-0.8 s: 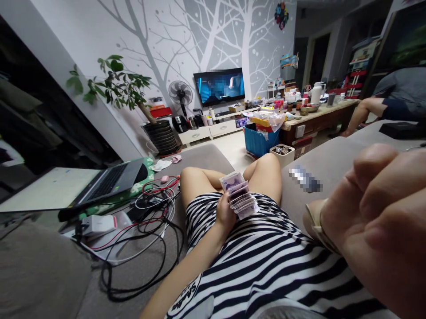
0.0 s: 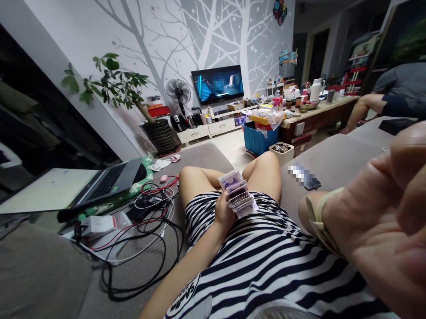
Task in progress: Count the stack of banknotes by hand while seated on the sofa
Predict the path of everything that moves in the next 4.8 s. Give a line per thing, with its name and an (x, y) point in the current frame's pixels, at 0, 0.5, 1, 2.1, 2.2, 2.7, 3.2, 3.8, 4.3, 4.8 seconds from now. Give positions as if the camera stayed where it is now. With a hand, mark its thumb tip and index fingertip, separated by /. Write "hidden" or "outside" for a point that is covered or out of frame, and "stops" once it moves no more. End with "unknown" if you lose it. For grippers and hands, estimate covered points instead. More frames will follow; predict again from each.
left hand: (230, 186)/(233, 190) (230, 188)/(235, 188) (223, 191)/(228, 189) (231, 191)/(233, 185) (231, 191)/(233, 187) (223, 190)/(230, 188) (226, 192)/(229, 189) (232, 193)/(233, 194) (224, 191)/(229, 189) (227, 194)/(229, 193)

